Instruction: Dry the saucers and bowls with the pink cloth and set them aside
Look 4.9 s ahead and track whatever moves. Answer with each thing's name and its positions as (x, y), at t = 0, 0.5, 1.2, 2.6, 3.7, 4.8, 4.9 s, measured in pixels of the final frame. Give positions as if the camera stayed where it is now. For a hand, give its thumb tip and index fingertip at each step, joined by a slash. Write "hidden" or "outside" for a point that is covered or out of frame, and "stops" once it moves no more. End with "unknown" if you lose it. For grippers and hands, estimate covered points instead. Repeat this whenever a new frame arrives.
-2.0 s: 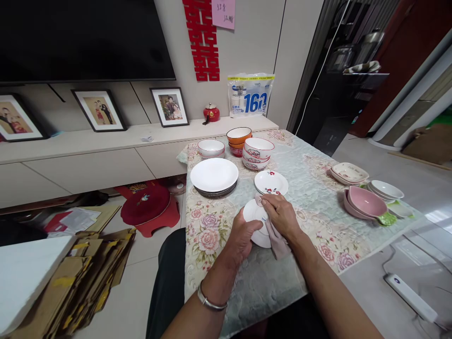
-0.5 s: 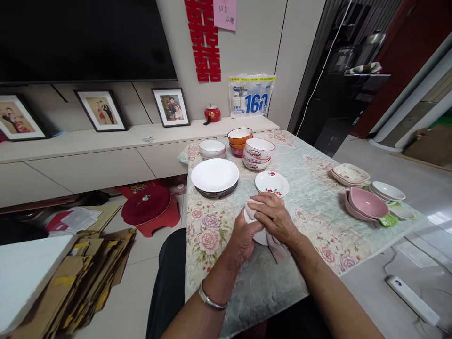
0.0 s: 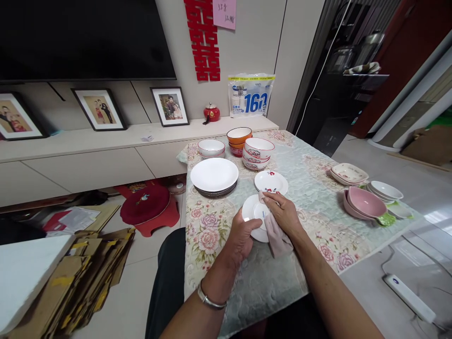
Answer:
right hand: (265, 199)/(261, 194) (257, 208)/(249, 200) (261, 203)/(256, 197) (263, 201)/(259, 195) (258, 208)/(250, 201) (259, 208)/(257, 210) (259, 207)/(256, 209)

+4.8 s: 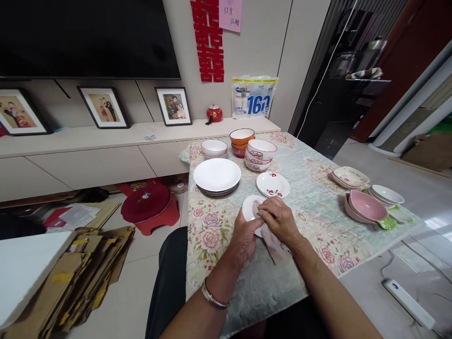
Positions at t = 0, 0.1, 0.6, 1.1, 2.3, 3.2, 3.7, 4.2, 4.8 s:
left hand: (268, 220)/(260, 201) (268, 221)/(260, 201) (262, 209)/(259, 199) (262, 209)/(257, 198) (260, 211)/(254, 198) (263, 211)/(256, 199) (263, 209)/(260, 200) (257, 202)/(256, 200) (257, 204)/(255, 204)
right hand: (261, 208)/(259, 210) (262, 208)/(258, 209) (263, 206)/(260, 207) (263, 205)/(261, 207) (269, 203)/(266, 200) (260, 204)/(258, 207) (263, 204)/(260, 206) (262, 207)/(260, 210) (262, 210)/(260, 214)

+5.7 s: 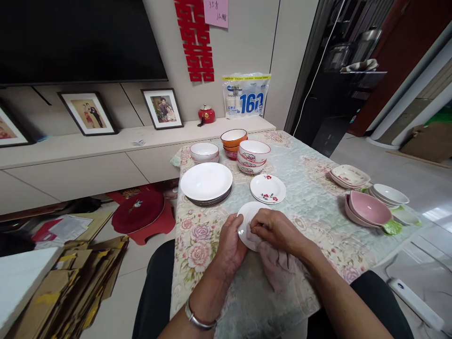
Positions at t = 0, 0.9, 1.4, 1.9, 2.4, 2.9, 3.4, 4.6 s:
right hand: (256, 225)/(253, 230) (255, 216)/(254, 221) (257, 213)/(257, 217) (261, 211)/(260, 215) (258, 213)/(257, 219) (267, 234)/(255, 217) (261, 225)/(262, 225) (261, 217)/(260, 217)

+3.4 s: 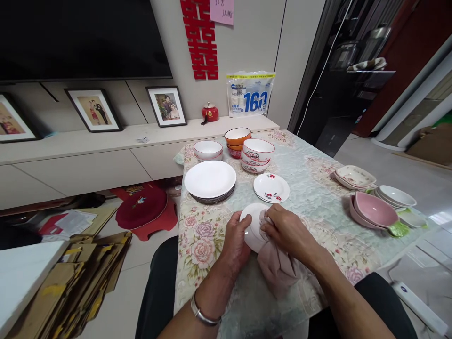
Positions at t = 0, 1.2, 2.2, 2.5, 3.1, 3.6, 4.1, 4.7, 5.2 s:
pink cloth: (278, 262) (276, 257) (284, 262) (280, 262) (277, 267) (279, 266) (280, 262) (282, 252) (279, 263)
left hand: (255, 215)/(249, 212) (253, 216)/(249, 213) (255, 215)/(251, 212) (261, 217)/(260, 210) (261, 217)/(258, 211) (263, 219)/(261, 212) (264, 221)/(261, 213) (267, 223)/(264, 211) (269, 223)/(266, 212)
right hand: (264, 223)/(265, 224) (264, 216)/(264, 215) (267, 212)/(266, 213) (264, 208)/(263, 210) (259, 213)/(256, 216) (260, 211)/(257, 214) (262, 210)/(259, 212) (273, 201)/(273, 203) (262, 211)/(258, 213)

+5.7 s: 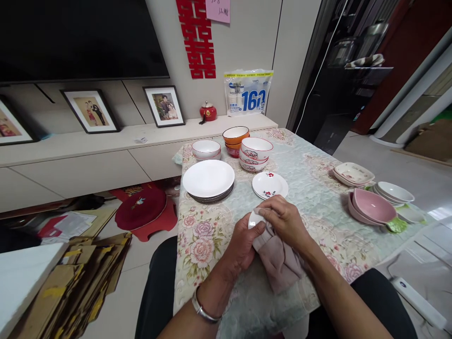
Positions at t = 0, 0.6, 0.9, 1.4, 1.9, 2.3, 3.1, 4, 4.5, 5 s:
pink cloth: (279, 258) (280, 249) (278, 260) (279, 262) (281, 250) (283, 260) (283, 257) (282, 266) stops
left hand: (269, 223)/(267, 213) (269, 223)/(264, 205) (273, 228)/(267, 210) (274, 230)/(269, 213) (267, 223)/(261, 205) (274, 230)/(269, 211) (275, 231)/(272, 212) (276, 234)/(270, 217) (277, 237)/(273, 218) (279, 241)/(275, 218)
right hand: (260, 209)/(258, 212) (273, 199)/(274, 201) (260, 210)/(255, 212) (260, 210)/(256, 212) (275, 199)/(275, 201) (268, 206)/(264, 206) (270, 204)/(269, 205) (263, 213)/(257, 213) (262, 210)/(258, 212) (259, 212)/(256, 214)

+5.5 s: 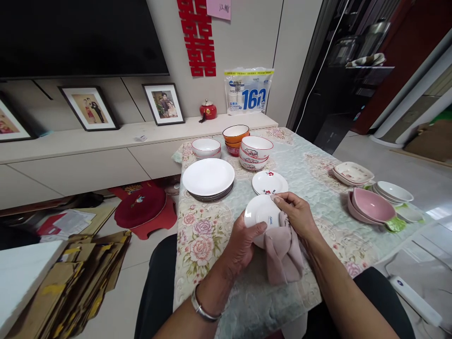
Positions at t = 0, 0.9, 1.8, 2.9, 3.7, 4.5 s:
pink cloth: (283, 250) (281, 265) (282, 254) (283, 264) stops
left hand: (271, 226)/(264, 206) (276, 236)/(274, 216) (274, 230)/(268, 205) (280, 236)/(276, 215) (279, 238)/(276, 217) (254, 216)/(248, 199)
right hand: (274, 198)/(274, 200) (265, 207)/(262, 209) (277, 198)/(274, 197) (267, 206)/(265, 209) (265, 209)/(264, 213) (279, 207)/(274, 210)

